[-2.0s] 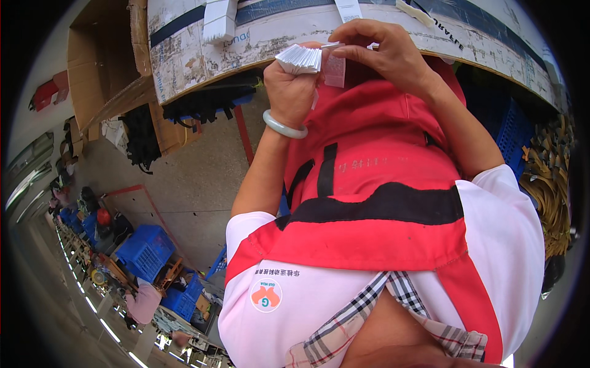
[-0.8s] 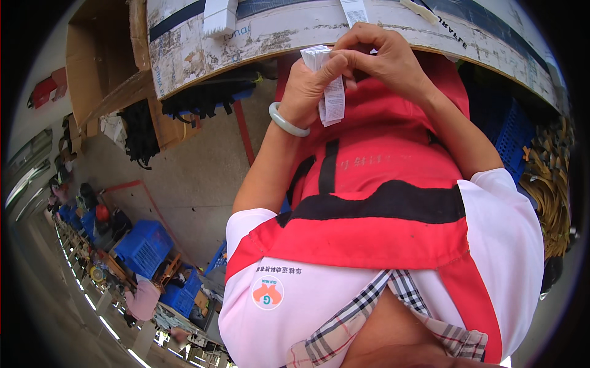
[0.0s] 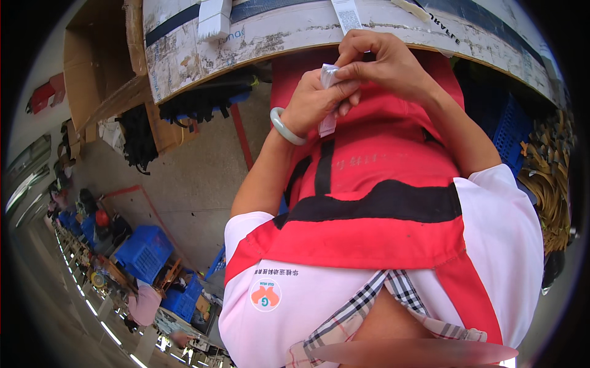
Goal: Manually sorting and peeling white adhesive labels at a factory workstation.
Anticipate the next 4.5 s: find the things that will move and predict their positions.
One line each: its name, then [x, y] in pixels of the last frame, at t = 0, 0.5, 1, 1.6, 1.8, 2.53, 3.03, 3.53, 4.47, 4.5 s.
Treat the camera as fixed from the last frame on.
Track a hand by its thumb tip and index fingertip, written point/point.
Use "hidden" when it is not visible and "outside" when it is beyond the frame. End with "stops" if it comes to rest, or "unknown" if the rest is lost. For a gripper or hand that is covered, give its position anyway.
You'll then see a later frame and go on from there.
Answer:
bundle of folded white labels: [328, 76] [313, 61] [303, 7] [316, 23] [305, 28] [304, 34] [304, 41] [308, 43] [304, 34] [302, 34]
white printed label: hidden [343, 5] [343, 5] [343, 5] [342, 6] [338, 37] [337, 40] [357, 77] hidden hidden
white printed label: hidden hidden hidden hidden hidden hidden hidden [341, 11] [335, 33] [333, 39]
left hand: [356, 85]/[355, 90] [336, 62]/[339, 64] [314, 11]/[316, 7] [318, 30]/[328, 19] [314, 35]/[320, 22] [323, 36]/[326, 24] [328, 39]/[327, 31] [328, 35]/[338, 44] [329, 32]/[323, 23] [331, 34]/[326, 25]
right hand: [341, 78]/[344, 75] [403, 8]/[404, 1] [367, 2]/outside [349, 8]/outside [347, 12]/[342, 2] [347, 22]/[342, 14] [344, 33]/[340, 27] [354, 54]/[352, 60] [345, 23]/[339, 14] [345, 25]/[339, 15]

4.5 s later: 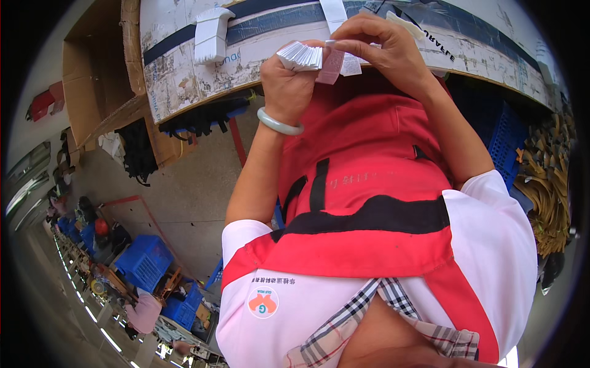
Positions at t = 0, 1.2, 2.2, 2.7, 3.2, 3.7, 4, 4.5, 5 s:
bundle of folded white labels: [301, 56] [309, 67] [297, 61] [298, 63] [306, 61] [298, 55] [298, 60] [300, 61] [313, 65]
white printed label: hidden [336, 24] [329, 61] [330, 97] hidden hidden hidden hidden hidden
white printed label: hidden hidden hidden hidden [339, 28] [331, 58] [331, 63] [334, 64] [331, 92]
left hand: [329, 56]/[324, 47] [331, 67]/[337, 64] [327, 60]/[324, 49] [318, 56]/[328, 62] [329, 61]/[333, 58] [325, 59]/[321, 45] [326, 60]/[323, 49] [324, 61]/[325, 50] [329, 56]/[344, 63]
right hand: [343, 48]/[337, 37] [337, 39]/[332, 34] [342, 55]/[338, 47] [334, 67]/[333, 71] [342, 23]/[344, 21] [343, 45]/[347, 41] [343, 53]/[339, 44] [344, 55]/[338, 50] [335, 64]/[331, 64]

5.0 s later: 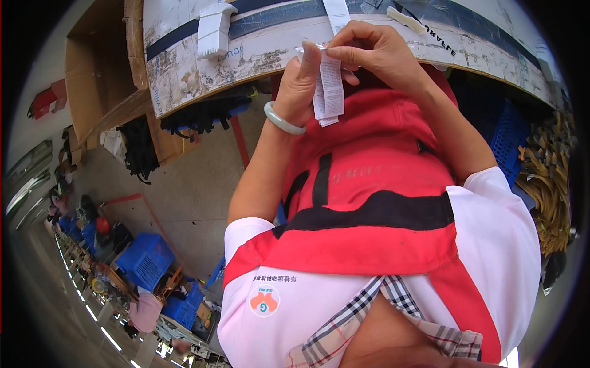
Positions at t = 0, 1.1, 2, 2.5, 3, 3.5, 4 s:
bundle of folded white labels: [314, 57] [301, 43] [308, 53] [309, 48] [300, 40] [307, 39] [303, 46]
white printed label: hidden [334, 54] [330, 82] hidden hidden hidden hidden
white printed label: hidden hidden hidden [341, 26] [339, 26] [337, 43] [334, 52]
left hand: [330, 47]/[345, 55] [328, 46]/[325, 36] [331, 50]/[340, 52] [334, 49]/[333, 45] [321, 41]/[323, 36] [317, 32]/[319, 21] [324, 49]/[325, 36]
right hand: [335, 55]/[332, 56] [340, 32]/[340, 25] [332, 50]/[329, 48] [345, 14]/[347, 10] [341, 16]/[346, 12] [342, 26]/[349, 22] [343, 39]/[339, 34]

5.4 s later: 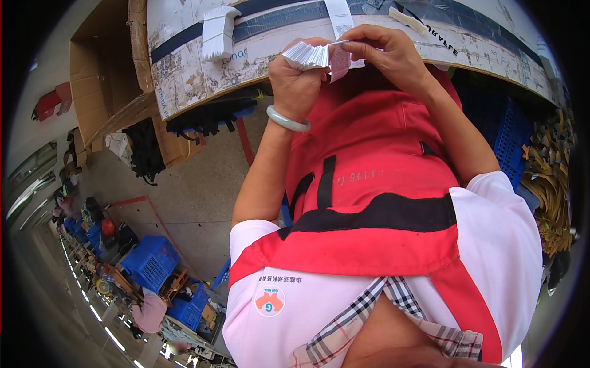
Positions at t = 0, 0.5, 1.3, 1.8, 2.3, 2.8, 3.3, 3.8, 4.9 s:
bundle of folded white labels: [307, 56] [307, 55] [312, 55] [307, 45] [308, 44] [309, 45] [304, 54] [305, 58] [307, 48]
white printed label: hidden hidden [343, 27] [345, 27] [344, 28] [334, 33] [335, 48] [337, 64] hidden
left hand: [331, 53]/[331, 47] [332, 59]/[332, 55] [337, 56]/[339, 52] [332, 46]/[330, 38] [333, 46]/[326, 33] [334, 50]/[329, 33] [322, 50]/[322, 38] [328, 57]/[329, 47] [336, 49]/[328, 36]
right hand: [347, 48]/[340, 44] [346, 50]/[344, 47] [346, 13]/[350, 11] [346, 16]/[349, 12] [346, 15]/[350, 11] [348, 30]/[354, 29] [347, 49]/[339, 42] [343, 49]/[337, 46] [348, 20]/[353, 15]

